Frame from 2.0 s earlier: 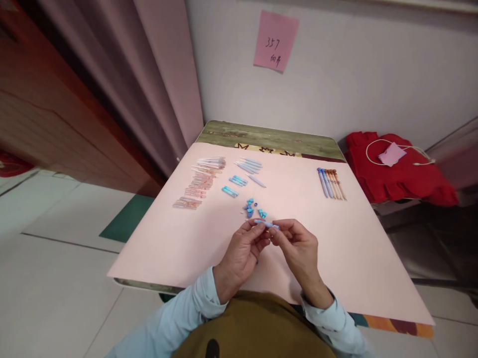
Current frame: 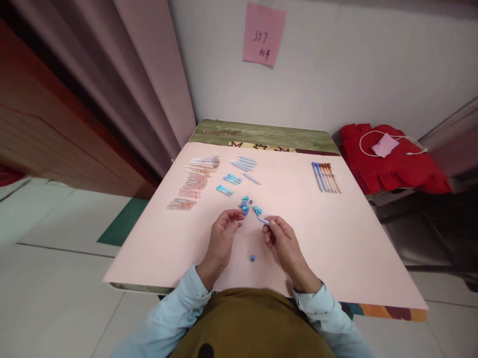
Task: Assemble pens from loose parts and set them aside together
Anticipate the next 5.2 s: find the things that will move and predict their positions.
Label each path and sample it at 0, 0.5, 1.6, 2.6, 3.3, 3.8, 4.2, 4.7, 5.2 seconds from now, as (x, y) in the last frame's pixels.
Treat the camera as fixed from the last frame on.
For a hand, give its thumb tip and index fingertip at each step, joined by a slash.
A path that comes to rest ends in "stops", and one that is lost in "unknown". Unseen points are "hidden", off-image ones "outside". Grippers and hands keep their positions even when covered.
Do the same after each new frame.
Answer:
light blue pen barrel: (264, 222) (255, 224) (240, 218) (243, 223) (244, 225) (246, 226) (265, 214) (276, 209) (283, 209)
small dark blue pen end cap: (252, 258) (252, 258) (252, 258) (252, 258) (252, 258) (252, 258) (252, 258) (252, 258) (262, 259)
left hand: (241, 220)/(242, 214) (251, 221)/(251, 220) (241, 217)/(238, 214) (245, 222)/(242, 223) (247, 228)/(247, 226) (240, 222)/(241, 221) (247, 230)/(247, 229) (243, 230)/(246, 223) (262, 264)/(266, 267)
right hand: (269, 219)/(265, 222) (262, 220)/(259, 229) (256, 224)/(255, 222) (251, 229)/(250, 225) (250, 231)/(248, 230) (252, 232)/(252, 229) (269, 221)/(269, 220) (279, 218)/(277, 218) (286, 213)/(282, 218)

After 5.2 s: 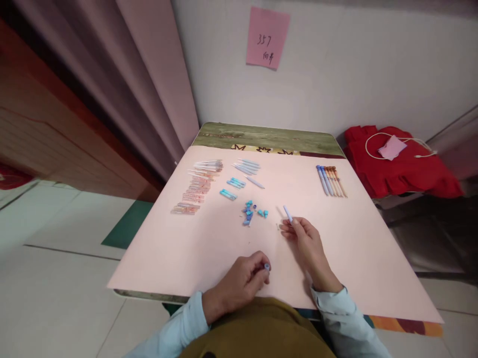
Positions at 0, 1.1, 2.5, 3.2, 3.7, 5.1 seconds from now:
light blue pen barrel: (288, 215) (271, 213) (249, 213) (237, 194) (227, 188) (226, 191)
small dark blue pen end cap: (267, 266) (253, 220) stops
left hand: (268, 273)/(272, 276) (241, 198)/(242, 198) (249, 215)/(248, 208) (240, 198)/(241, 198) (227, 189)/(231, 188) (225, 189)/(228, 189)
right hand: (292, 219)/(288, 224) (275, 220)/(277, 218) (256, 222)/(256, 218) (274, 208)/(276, 215) (264, 226)/(262, 227) (278, 205)/(277, 207)

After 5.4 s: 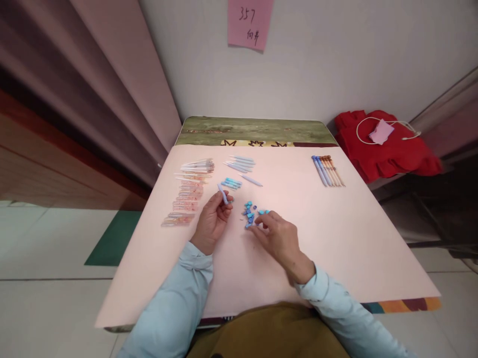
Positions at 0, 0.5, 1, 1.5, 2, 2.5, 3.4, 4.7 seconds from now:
light blue pen barrel: (223, 195) (229, 197) (251, 208) (253, 208) (255, 212) (230, 201) (253, 210) (255, 210)
small dark blue pen end cap: (257, 223) (257, 223) (257, 223) (257, 223) (257, 223) (260, 217) (265, 205) (256, 204)
left hand: (222, 193)/(226, 193) (229, 195)/(231, 195) (254, 211)/(253, 209) (254, 212)/(253, 207) (257, 217)/(259, 206) (231, 195)/(232, 195) (255, 215)/(257, 207) (255, 213)/(256, 211)
right hand: (254, 225)/(257, 223) (263, 214)/(260, 212) (266, 202)/(265, 195) (260, 208)/(262, 204) (257, 211)/(260, 212) (260, 223)/(257, 221) (267, 208)/(267, 204) (262, 211)/(262, 206)

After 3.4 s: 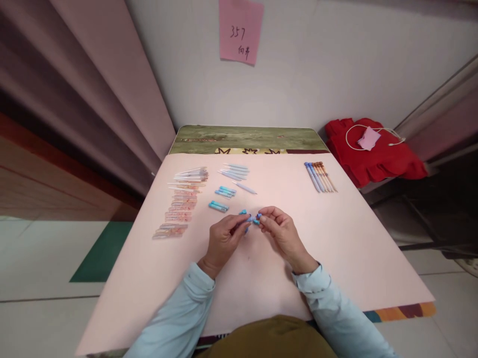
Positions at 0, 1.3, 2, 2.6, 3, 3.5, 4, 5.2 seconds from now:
light blue pen barrel: (247, 221) (249, 221) (243, 220) (240, 223) (231, 215) (226, 212) (224, 211) (215, 210)
small dark blue pen end cap: (258, 216) (250, 215) (240, 210) (234, 213) (224, 208) hidden hidden hidden
left hand: (249, 226)/(251, 217) (249, 223)/(250, 221) (239, 217)/(242, 211) (237, 214)/(238, 211) (227, 208)/(228, 207) (219, 205)/(220, 204) (217, 204)/(220, 204) (211, 214)/(213, 205)
right hand: (261, 218)/(261, 214) (255, 222)/(256, 216) (245, 229)/(244, 229) (245, 231)/(246, 233) (265, 214)/(264, 216) (262, 222)/(261, 217) (276, 215)/(279, 219) (235, 225)/(234, 221)

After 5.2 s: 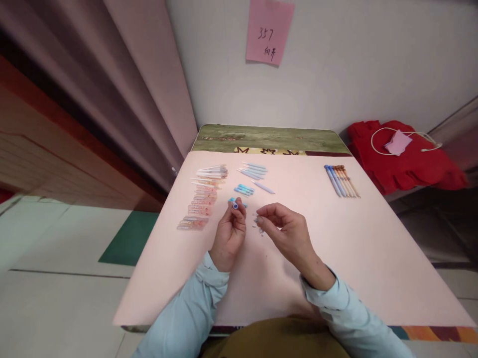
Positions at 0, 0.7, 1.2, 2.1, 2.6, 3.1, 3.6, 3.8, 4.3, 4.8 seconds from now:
light blue pen barrel: (235, 205) (225, 205) (231, 209) (263, 227) (262, 228) (246, 219) (258, 224) (262, 227) (263, 235) (239, 217)
left hand: (231, 208)/(233, 200) (220, 206)/(223, 197) (225, 209)/(228, 202) (255, 221)/(258, 218) (256, 226)/(259, 223) (241, 218)/(243, 215) (252, 220)/(255, 219) (253, 222)/(257, 222) (258, 229)/(260, 230) (232, 214)/(233, 211)
right hand: (259, 220)/(258, 216) (283, 234)/(280, 236) (264, 232)/(267, 232) (283, 237)/(281, 240) (289, 228)/(294, 231) (285, 228)/(283, 229) (279, 235)/(279, 238) (276, 236)/(276, 240) (269, 241)/(278, 246) (282, 223)/(280, 216)

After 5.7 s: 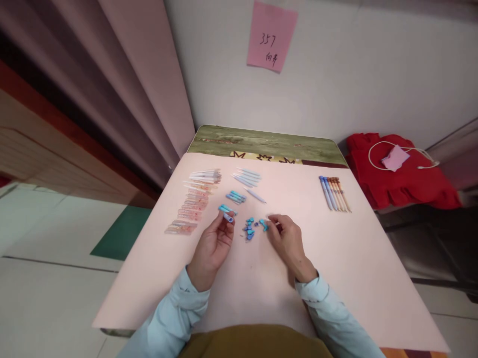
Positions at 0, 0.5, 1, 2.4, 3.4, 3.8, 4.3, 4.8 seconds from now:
light blue pen barrel: (228, 217) (224, 220) (237, 227) (240, 255) (229, 228) (234, 237) (240, 242) (248, 257)
left hand: (224, 214)/(225, 211) (219, 217)/(220, 213) (232, 222)/(233, 220) (233, 250)/(235, 249) (223, 226)/(225, 225) (231, 236)/(232, 233) (234, 238)/(235, 236) (240, 250)/(243, 248)
right hand: (269, 221)/(267, 220) (257, 232)/(254, 231) (243, 236)/(242, 227) (251, 266)/(247, 269) (256, 241)/(254, 242) (251, 252)/(248, 246) (252, 256)/(246, 258) (250, 266)/(257, 268)

